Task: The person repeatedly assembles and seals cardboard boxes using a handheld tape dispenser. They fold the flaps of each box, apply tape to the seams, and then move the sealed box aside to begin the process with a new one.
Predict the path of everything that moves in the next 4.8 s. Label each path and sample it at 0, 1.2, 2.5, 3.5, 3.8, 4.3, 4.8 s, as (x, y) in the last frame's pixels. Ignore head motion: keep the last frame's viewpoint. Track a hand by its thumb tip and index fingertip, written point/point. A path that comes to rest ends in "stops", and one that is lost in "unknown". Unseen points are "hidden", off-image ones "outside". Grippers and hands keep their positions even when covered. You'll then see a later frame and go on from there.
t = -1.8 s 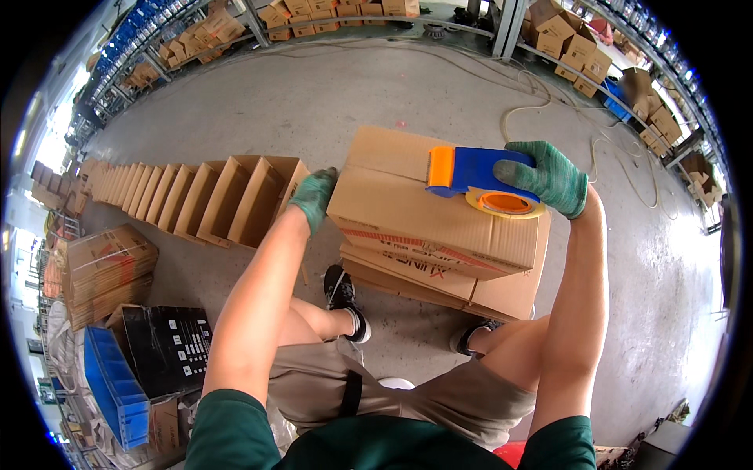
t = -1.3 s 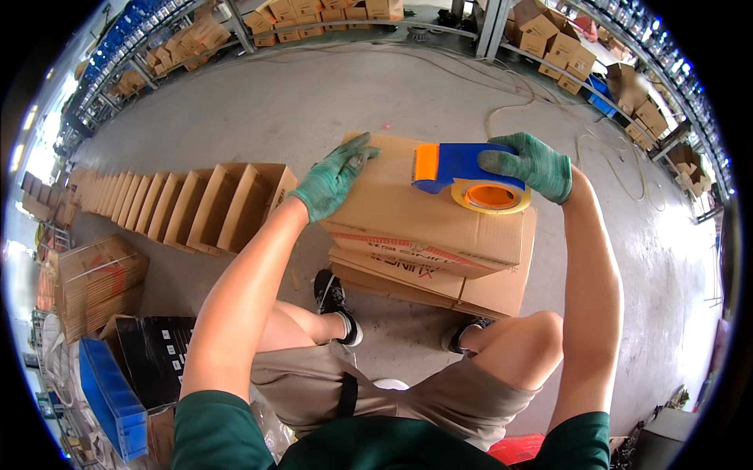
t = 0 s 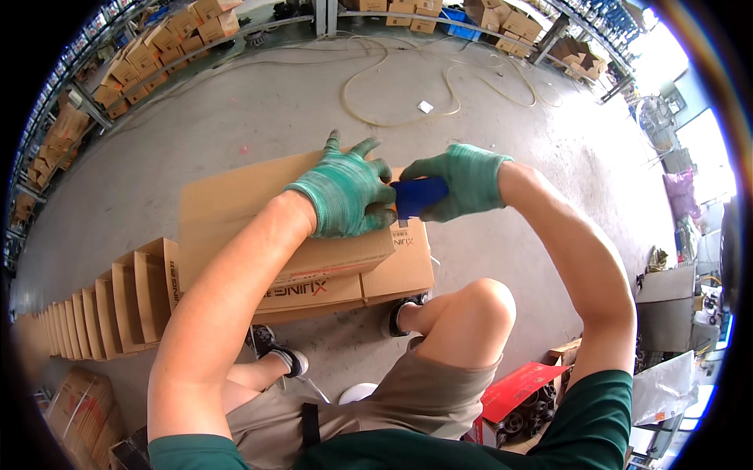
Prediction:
blue and orange tape dispenser: (418, 196) (396, 233) (393, 208) stops
printed cardboard box: (282, 223) (287, 225) (169, 264) (198, 266) (183, 275) (183, 280) (190, 281)
row of open cardboard boxes: (100, 311) (100, 311) (100, 311) (100, 311) (100, 311) (100, 311) (85, 330)
left hand: (384, 215)/(383, 201) (233, 211)/(209, 175) (163, 330)/(170, 325) (213, 267)/(227, 269) (230, 277)/(225, 265) (224, 305)/(223, 290) (244, 266)/(236, 263)
right hand: (434, 215)/(418, 187) (383, 189)/(383, 191) (313, 212)/(287, 170) (337, 253)/(308, 234) (340, 250)/(315, 235) (335, 257)/(309, 244) (349, 261)/(326, 252)

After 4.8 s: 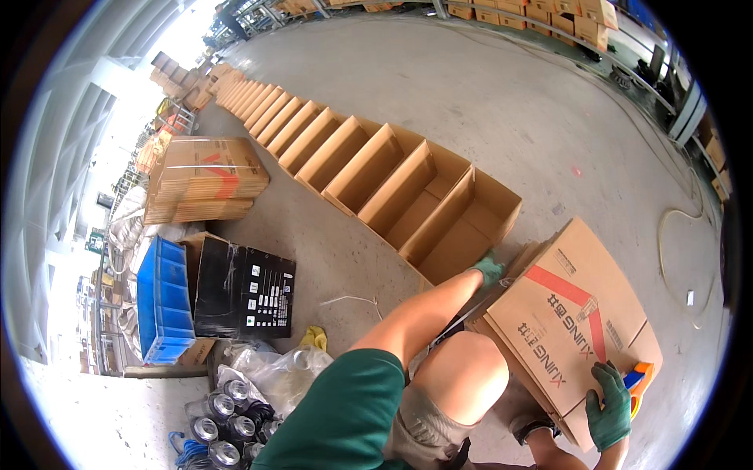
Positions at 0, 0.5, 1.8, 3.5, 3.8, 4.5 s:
blue and orange tape dispenser: (634, 388) (634, 388) (633, 380) (621, 450) stops
printed cardboard box: (462, 226) (414, 183) (398, 180) stops
printed cardboard box: (568, 323) (568, 323) (584, 320) (616, 292) (621, 312) (607, 319)
row of open cardboard boxes: (324, 147) (319, 128) (298, 127) stops
left hand: (506, 265)/(498, 250) (451, 202)/(437, 192) (543, 259)/(540, 245) (535, 252)/(540, 212) (568, 242)/(564, 217) (575, 234)/(584, 207)
right hand: (598, 398)/(598, 374) (605, 387)/(608, 362) (613, 377)/(612, 378) (651, 367)/(652, 348) (672, 365)/(681, 345) (661, 369)/(669, 348)

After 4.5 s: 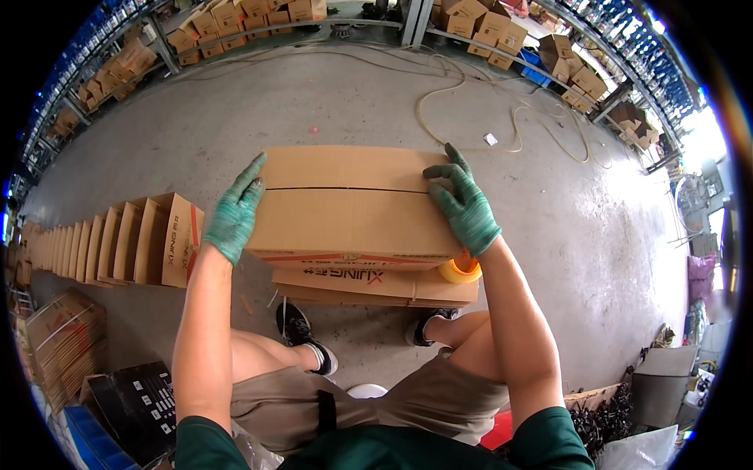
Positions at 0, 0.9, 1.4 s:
blue and orange tape dispenser: (461, 267) (471, 208) (413, 175)
right hand: (434, 191)/(426, 173) (464, 213)/(459, 202) (433, 146)/(417, 146)

